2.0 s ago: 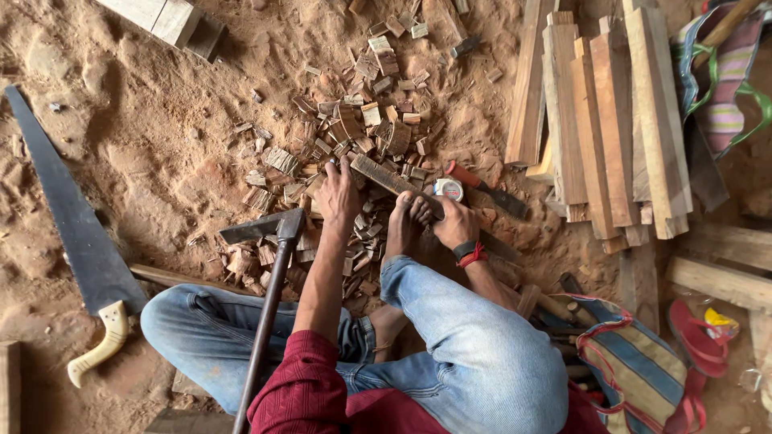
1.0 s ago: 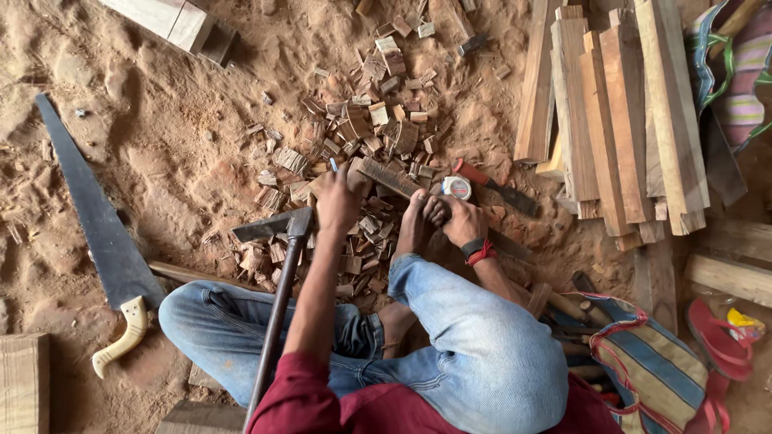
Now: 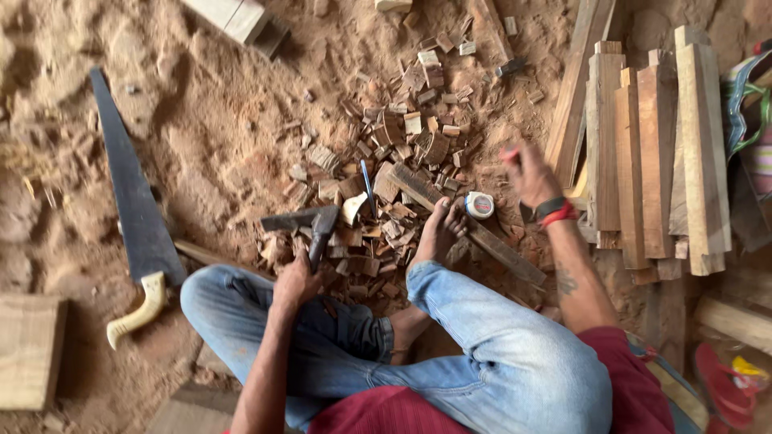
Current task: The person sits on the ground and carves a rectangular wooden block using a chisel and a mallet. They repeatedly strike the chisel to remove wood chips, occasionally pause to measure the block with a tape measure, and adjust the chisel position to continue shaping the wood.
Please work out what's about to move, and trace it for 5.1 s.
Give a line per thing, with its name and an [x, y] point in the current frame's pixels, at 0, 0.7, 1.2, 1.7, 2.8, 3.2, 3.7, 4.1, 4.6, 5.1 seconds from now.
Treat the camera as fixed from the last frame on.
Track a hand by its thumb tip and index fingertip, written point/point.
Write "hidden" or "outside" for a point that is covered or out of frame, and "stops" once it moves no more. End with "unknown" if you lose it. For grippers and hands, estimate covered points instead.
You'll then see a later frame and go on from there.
steel adze with long handle: [318, 239] [317, 241] [318, 244] [315, 168] [368, 149] [361, 155] [215, 180] [244, 271] [251, 288] [295, 204]
chisel with orange handle: [516, 169] [458, 129] [431, 127] [419, 146] [400, 159] [386, 192] [368, 234] [441, 129] [423, 135] [427, 146]
left hand: [327, 265]/[306, 259] [328, 270]/[311, 256] [331, 262]/[323, 266] [328, 238]/[309, 223] [354, 193]/[340, 181] [344, 183]/[341, 178] [328, 175]/[312, 182] [317, 228]/[306, 240] [325, 238]/[311, 244] [345, 229]/[343, 205]
right hand: [504, 156]/[505, 151] [435, 127]/[441, 129] [406, 130]/[409, 133] [386, 149]/[397, 154] [374, 156]/[379, 158] [369, 179]/[374, 148] [339, 242]/[355, 248] [404, 140]/[411, 147] [389, 139]/[401, 146] [385, 175]/[389, 174]

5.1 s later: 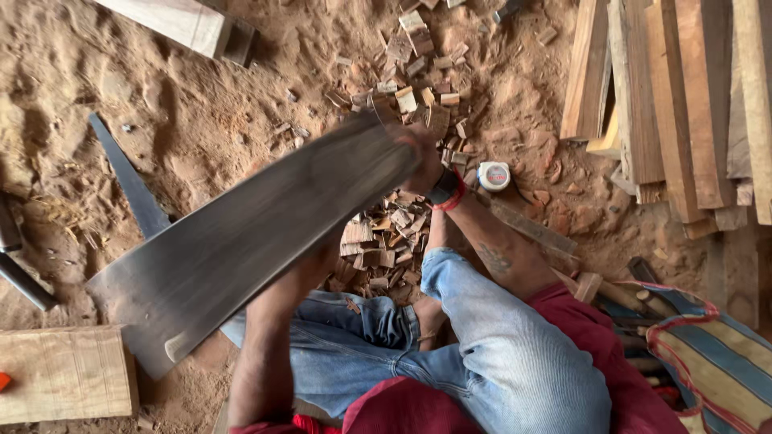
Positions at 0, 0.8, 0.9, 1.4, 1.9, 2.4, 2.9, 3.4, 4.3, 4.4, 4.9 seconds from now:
steel adze with long handle: [277, 223] [239, 264] [245, 263] [347, 175] [339, 190] [319, 208] [356, 198] [314, 198] [322, 188] [304, 182] [233, 267]
chisel with orange handle: [412, 129] [418, 149] [409, 157] hidden hidden hidden hidden [383, 225] [429, 150] [455, 113] [441, 103]
left hand: [338, 234]/[332, 209] [334, 266]/[329, 251] [333, 273]/[330, 257] [360, 213]/[347, 209] [335, 210]/[330, 205] [335, 216]/[326, 208] [356, 210]/[357, 209] [340, 225]/[324, 218] [359, 224]/[340, 203] [351, 228]/[336, 202] [313, 216]/[300, 215]
right hand: [381, 161]/[386, 159] [383, 155]/[397, 158] [376, 164]/[390, 162] [418, 133]/[386, 142] [380, 150]/[378, 157] [393, 141]/[372, 146] [378, 183]/[373, 164] [372, 231]/[377, 225] [403, 153]/[392, 141] [431, 128]/[424, 110] [412, 102]/[425, 104]

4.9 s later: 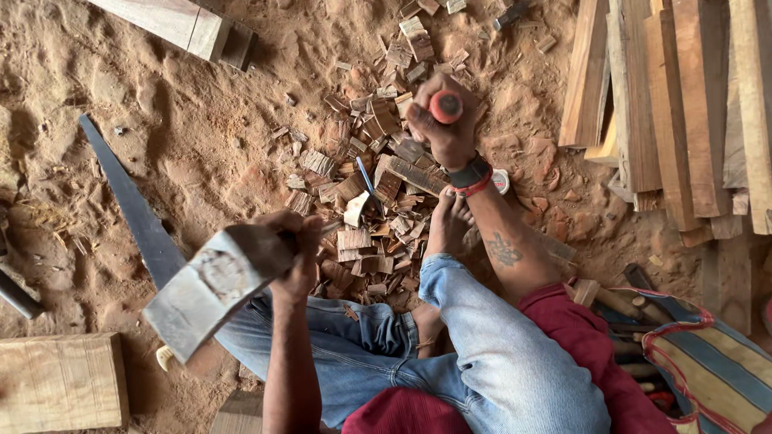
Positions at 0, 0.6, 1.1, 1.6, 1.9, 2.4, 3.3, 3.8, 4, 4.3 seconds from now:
steel adze with long handle: [229, 275] [235, 281] [47, 225] [88, 267] [361, 158] [80, 247] [228, 232] [228, 253] [224, 260] [221, 257]
chisel with orange handle: [443, 110] [434, 123] [398, 136] [391, 145] [391, 147] [389, 152] [402, 163] [442, 114] [441, 118] [426, 115]
left hand: [312, 223]/[298, 222] [322, 226]/[314, 221] [154, 218]/[124, 171] [252, 249]/[222, 225] [344, 195]/[332, 182] [308, 188]/[299, 182] [303, 211]/[299, 224] [306, 216]/[300, 204] [305, 219]/[301, 221] [300, 220]/[299, 219]
right hand: [413, 109]/[426, 110] [402, 124]/[414, 128] [372, 148]/[384, 145] [366, 155]/[379, 152] [374, 159]/[378, 144] [367, 166]/[377, 153] [378, 169]/[389, 168] [410, 114]/[419, 117] [409, 116]/[419, 121] [393, 116]/[406, 121]

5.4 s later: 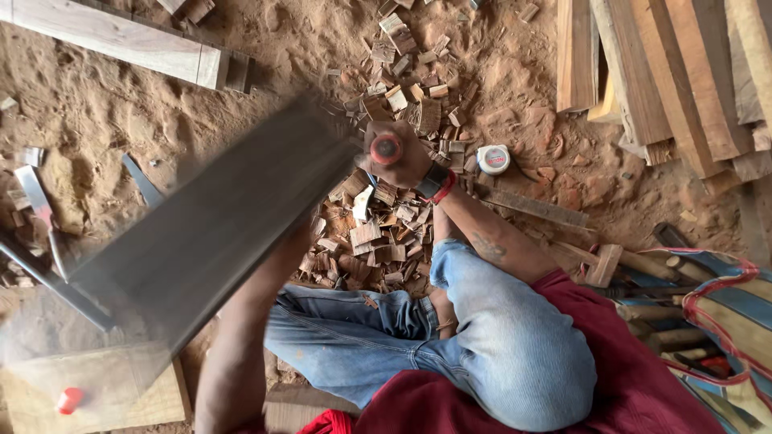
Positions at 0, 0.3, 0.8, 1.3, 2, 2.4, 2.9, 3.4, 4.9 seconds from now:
steel adze with long handle: [223, 229] [229, 150] [351, 155] [337, 190] [343, 172] [248, 222] [227, 288] [226, 319] [232, 305]
chisel with orange handle: [386, 148] [385, 153] [392, 158] hidden hidden [394, 151] [401, 106] [449, 104] [449, 104]
long dark wooden block: [495, 198] [495, 198] [495, 198] [495, 198] [495, 198] [495, 198] [495, 198] [480, 192] [480, 189]
left hand: [291, 193]/[284, 161] [320, 213]/[301, 204] [351, 206]/[337, 191] [336, 206]/[320, 203] [341, 209]/[329, 200] [328, 213]/[319, 204] [298, 229]/[286, 233] [276, 255]/[264, 262] [284, 236]/[273, 246]
right hand: [363, 160]/[373, 155] [368, 167]/[375, 160] [363, 171]/[368, 144] [365, 167]/[372, 157] [366, 166]/[370, 156] [367, 165]/[373, 160] [405, 82]/[406, 77] [441, 157]/[447, 163] [441, 176]/[443, 161]

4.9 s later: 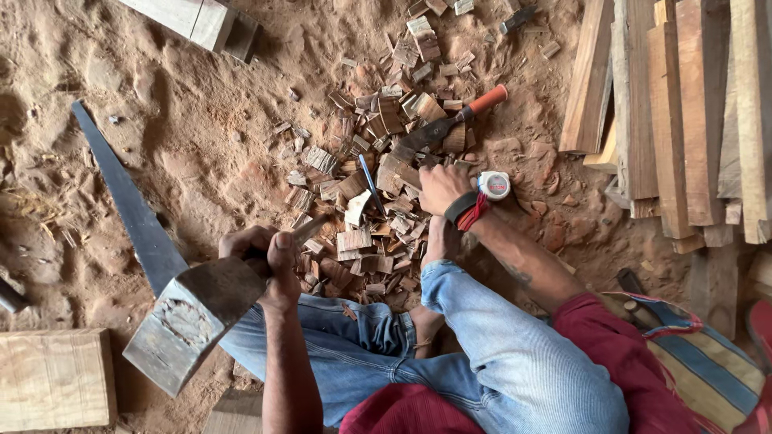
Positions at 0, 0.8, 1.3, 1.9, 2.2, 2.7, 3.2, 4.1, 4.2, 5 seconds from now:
steel adze with long handle: [205, 307] [197, 320] [206, 321] [243, 306] [258, 317] [250, 306] outside [356, 161] [341, 170] [221, 285]
chisel with orange handle: [456, 119] [456, 119] [481, 108] [460, 123] [458, 128] [442, 133] [408, 146] [401, 160] [400, 161] [469, 119]
long dark wooden block: [480, 213] [502, 231] stops
left hand: [277, 235]/[261, 244] [264, 248]/[248, 255] [273, 247]/[255, 253] [305, 225]/[291, 234] [316, 233]/[304, 238] [322, 235]/[310, 239] [251, 310]/[236, 282] [362, 195]/[344, 203] [362, 208]/[346, 195] [296, 233]/[284, 232]
right hand: [430, 189]/[434, 174] [482, 92]/[525, 84] [502, 63]/[504, 65] [428, 130]/[437, 122] [435, 126]/[437, 132] [409, 133]/[420, 137] [377, 154]/[390, 156] [376, 166]/[384, 166] [379, 166]/[387, 167] [440, 112]/[450, 119]

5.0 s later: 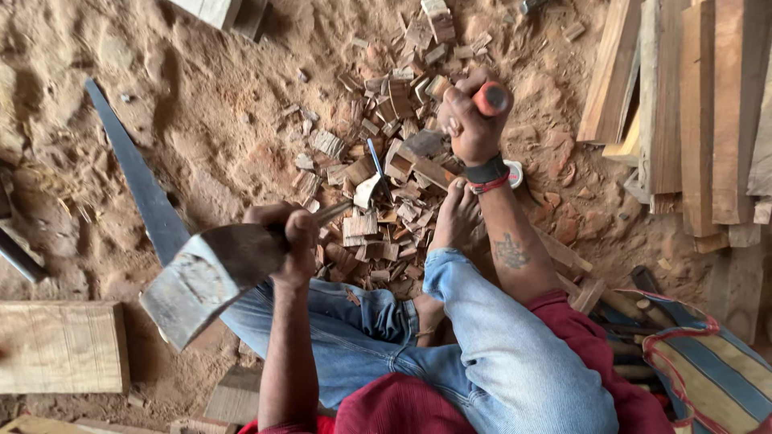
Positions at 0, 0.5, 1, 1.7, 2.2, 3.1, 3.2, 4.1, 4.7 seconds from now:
steel adze with long handle: [223, 265] [214, 258] [227, 253] [246, 236] [360, 153] [160, 128] [98, 169] [346, 121] [246, 122]
chisel with orange handle: [482, 102] [464, 87] [484, 95] [429, 146] [405, 138] [371, 125] [394, 141] [398, 137] [394, 134]
left hand: [299, 216]/[287, 215] [286, 210]/[275, 218] [303, 204]/[304, 221] [342, 195]/[332, 197] [362, 196]/[347, 183] [343, 160]/[318, 175] [313, 167]/[294, 186] [342, 176]/[335, 158] [332, 179]/[312, 171]
right hand: [452, 94]/[462, 102] [433, 83]/[442, 91] [453, 87]/[458, 95] [399, 144]/[411, 142] [388, 152]/[393, 145] [351, 137]/[364, 136] [357, 143]/[372, 143] [373, 152]/[372, 140] [356, 142]/[374, 144]

